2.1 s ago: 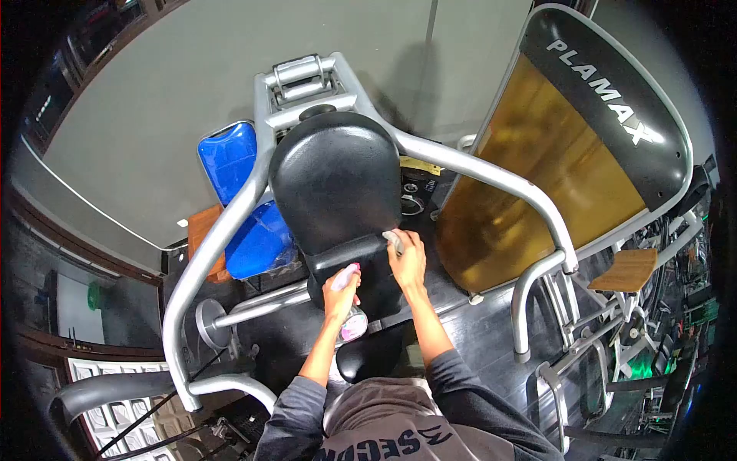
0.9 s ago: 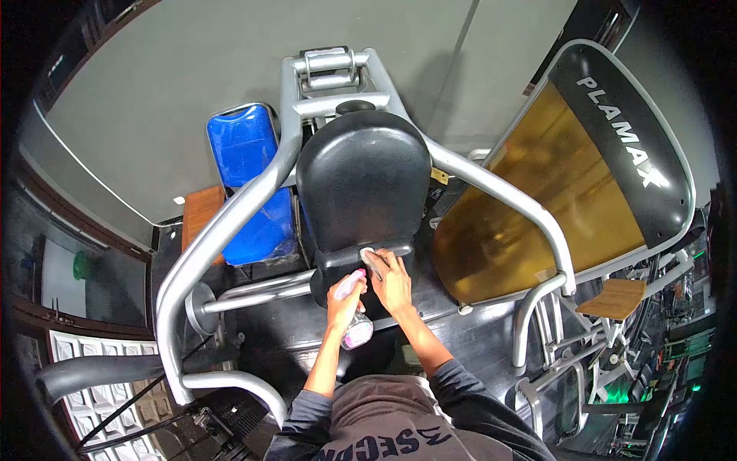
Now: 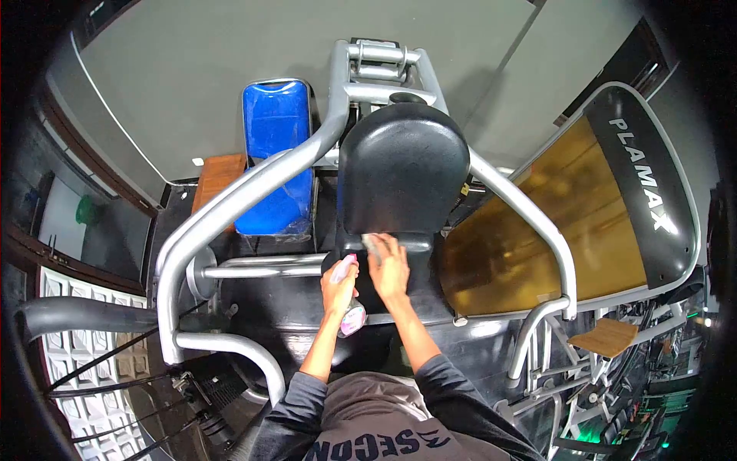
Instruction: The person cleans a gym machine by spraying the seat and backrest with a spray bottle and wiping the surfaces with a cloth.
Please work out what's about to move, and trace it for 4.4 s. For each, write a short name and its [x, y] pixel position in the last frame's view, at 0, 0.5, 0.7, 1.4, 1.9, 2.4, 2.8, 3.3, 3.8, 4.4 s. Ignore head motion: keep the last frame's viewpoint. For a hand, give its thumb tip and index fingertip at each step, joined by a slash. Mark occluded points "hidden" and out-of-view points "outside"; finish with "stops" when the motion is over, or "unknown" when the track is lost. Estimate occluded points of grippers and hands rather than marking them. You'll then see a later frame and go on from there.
clear spray bottle with pink nozzle: [349, 302] [333, 307] [331, 308] [330, 305] [322, 301] [327, 303] [331, 307] [337, 310] [344, 313] [348, 315]
small beige cloth: [372, 244] [374, 246] [343, 250] [351, 249] [356, 246] [340, 255] [357, 261] [376, 266] [383, 269] [397, 275]
left hand: [354, 264]/[356, 262] [330, 266]/[332, 263] [328, 270]/[331, 267] [324, 269]/[326, 265] [310, 268]/[313, 265] [315, 268]/[318, 265] [322, 271]/[326, 269] [336, 276]/[339, 273] [346, 283]/[349, 276] [355, 284]/[356, 279]
right hand: [374, 256]/[375, 236] [376, 257]/[375, 236] [347, 263]/[339, 244] [359, 263]/[353, 241] [331, 250]/[329, 243] [348, 267]/[336, 258] [363, 273]/[349, 264] [380, 277]/[371, 265] [386, 280]/[381, 267] [395, 280]/[397, 268]

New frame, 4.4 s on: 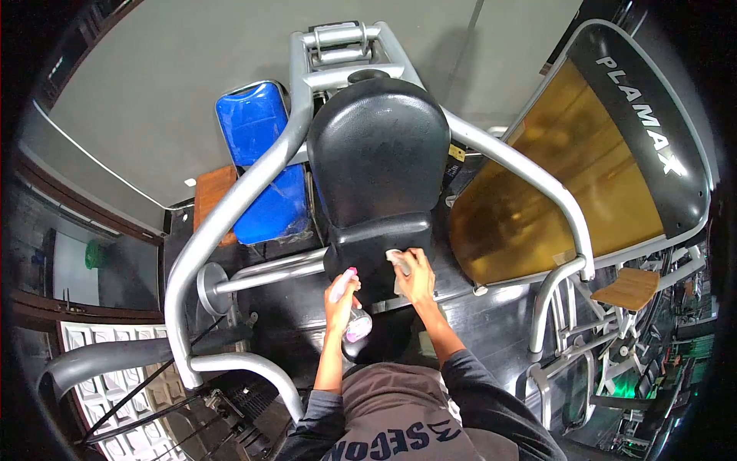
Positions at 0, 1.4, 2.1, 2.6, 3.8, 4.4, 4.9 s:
clear spray bottle with pink nozzle: [354, 311] [374, 270] [375, 267] [379, 266] [376, 272] [360, 305] [354, 311]
small beige cloth: [397, 260] [417, 236] [433, 235] [433, 235] [420, 258] [403, 261] [398, 255]
left hand: [354, 278]/[356, 273] [389, 251]/[391, 251] [386, 250]/[389, 248] [385, 254]/[389, 254] [388, 258]/[390, 258] [366, 277]/[371, 274] [356, 285]/[359, 277]
right hand: [397, 265]/[397, 253] [419, 231]/[425, 223] [436, 225]/[439, 218] [438, 216]/[437, 212] [424, 250]/[436, 245] [404, 258]/[411, 250] [398, 254]/[401, 244]

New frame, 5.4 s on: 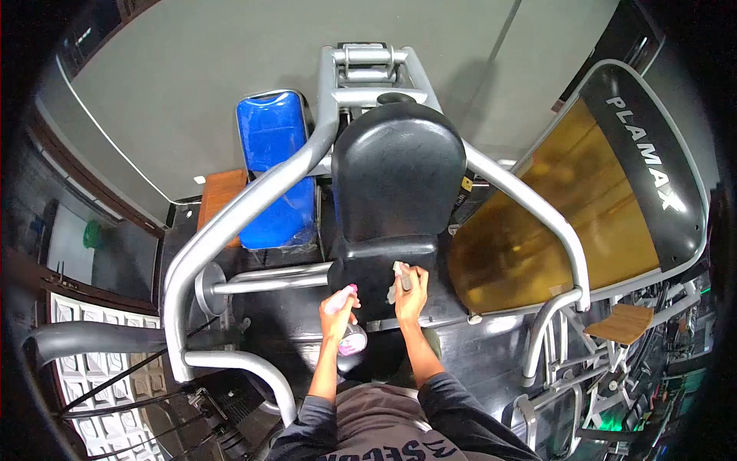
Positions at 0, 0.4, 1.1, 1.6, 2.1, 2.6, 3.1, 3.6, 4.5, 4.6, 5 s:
clear spray bottle with pink nozzle: [349, 325] [344, 330] [335, 342] [333, 344] [330, 343] [328, 336] [325, 339] [329, 341] [342, 338] [343, 338] [360, 343]
small beige cloth: [400, 278] [388, 280] [365, 284] [360, 294] [345, 286] [345, 288] [349, 291] [363, 310] [357, 296] [363, 298] [374, 295]
left hand: [352, 296]/[355, 289] [351, 300]/[355, 295] [335, 312]/[338, 306] [335, 314]/[339, 313] [334, 316]/[335, 323] [328, 311]/[330, 319] [325, 315]/[328, 318] [328, 320]/[332, 326] [343, 317]/[347, 317] [343, 317]/[347, 317] [360, 324]/[363, 321]
right hand: [398, 275]/[403, 267] [390, 275]/[391, 263] [366, 286]/[360, 273] [361, 296]/[351, 286] [355, 292]/[341, 285] [330, 263]/[328, 260] [331, 275]/[329, 271] [344, 292]/[344, 290] [361, 302]/[349, 292] [367, 302]/[355, 293] [378, 298]/[374, 288]

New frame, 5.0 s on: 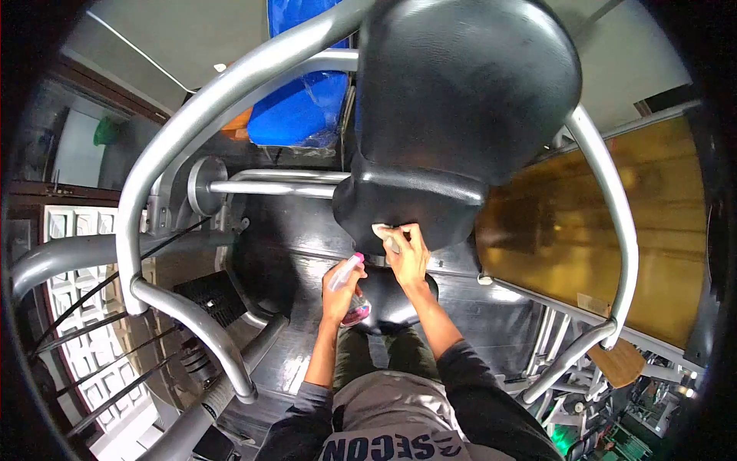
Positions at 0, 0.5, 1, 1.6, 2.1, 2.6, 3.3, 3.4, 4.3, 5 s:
clear spray bottle with pink nozzle: [352, 295] [379, 313] [387, 324] [378, 332] [397, 299] [385, 279] [411, 248] [417, 248] [444, 238] [447, 245]
small beige cloth: [386, 236] [404, 238] [416, 236] [430, 240] [460, 262] [446, 242] [444, 248] [448, 253] [482, 233] [464, 246]
left hand: [358, 270]/[363, 267] [382, 280]/[386, 277] [392, 294]/[393, 286] [384, 304]/[388, 293] [414, 268]/[409, 271] [405, 253]/[400, 255] [439, 234]/[429, 238] [448, 236]/[437, 239] [463, 237]/[457, 234] [459, 244]/[457, 240]
right hand: [390, 241]/[388, 229] [404, 243]/[401, 230] [415, 240]/[418, 230] [429, 244]/[432, 236] [460, 251]/[471, 247] [441, 240]/[455, 234] [448, 243]/[456, 241] [454, 248]/[461, 248] [486, 225]/[489, 217] [475, 229]/[472, 228]

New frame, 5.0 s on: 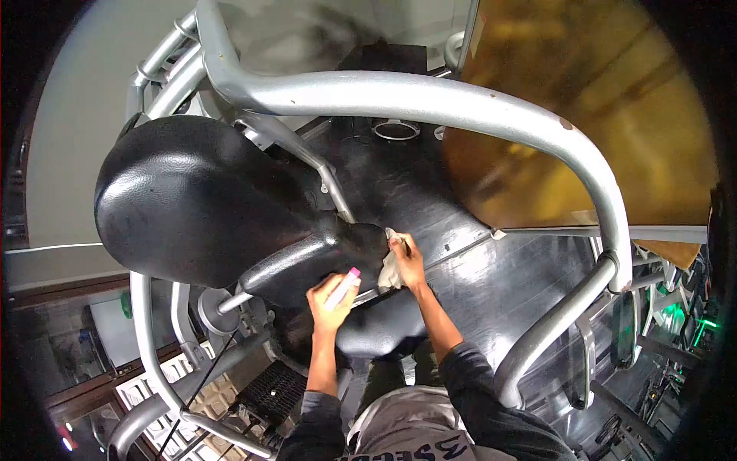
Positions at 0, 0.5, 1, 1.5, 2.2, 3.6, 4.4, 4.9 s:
clear spray bottle with pink nozzle: [342, 293] [363, 310] [360, 313] [360, 307] [347, 318] [339, 329] [326, 337] [318, 341]
small beige cloth: [391, 262] [388, 264] [391, 257] [394, 288] [376, 281] [357, 286] [346, 301] [336, 300]
left hand: [356, 282]/[351, 280] [369, 293]/[365, 300] [365, 297]/[364, 302] [368, 294]/[363, 300] [354, 308]/[351, 310] [340, 318]/[342, 319] [323, 327]/[325, 325] [315, 330]/[318, 331]
right hand: [390, 241]/[391, 238] [391, 247]/[392, 242] [388, 246]/[392, 240] [400, 266]/[397, 264] [375, 275]/[385, 265] [354, 285]/[356, 277] [344, 298]/[345, 291] [337, 304]/[332, 296]

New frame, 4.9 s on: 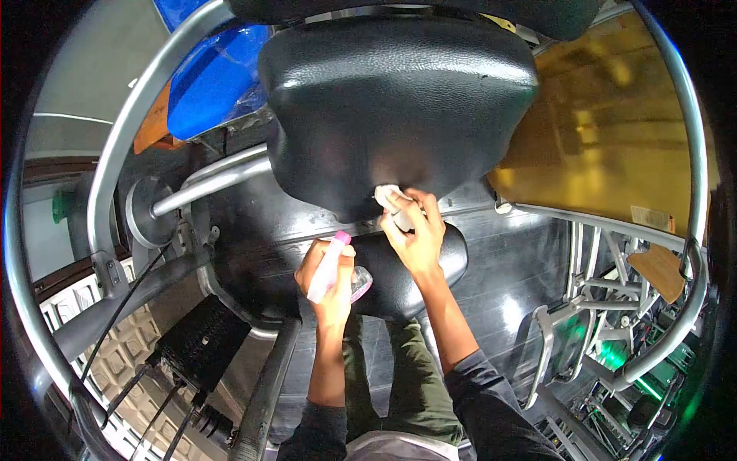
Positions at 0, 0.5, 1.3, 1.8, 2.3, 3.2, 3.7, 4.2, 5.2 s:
clear spray bottle with pink nozzle: [343, 273] [334, 279] [310, 246] [296, 245] [289, 264] [281, 289] [274, 279] [273, 278] [276, 301]
small beige cloth: [393, 204] [382, 205] [371, 197] [343, 204] [319, 204] [295, 177] [284, 165] [304, 200] [303, 229]
left hand: [343, 251]/[347, 253] [340, 256]/[339, 256] [306, 229]/[315, 226] [282, 216]/[300, 215] [270, 245]/[287, 239] [265, 273]/[284, 270] [260, 257]/[281, 258] [256, 253]/[272, 256] [244, 283]/[262, 276]
right hand: [387, 213]/[392, 193] [378, 216]/[378, 195] [363, 205]/[370, 180] [340, 214]/[340, 189] [322, 218]/[309, 195] [289, 219]/[294, 214] [277, 207]/[270, 191] [295, 204]/[286, 198] [320, 209]/[307, 199]

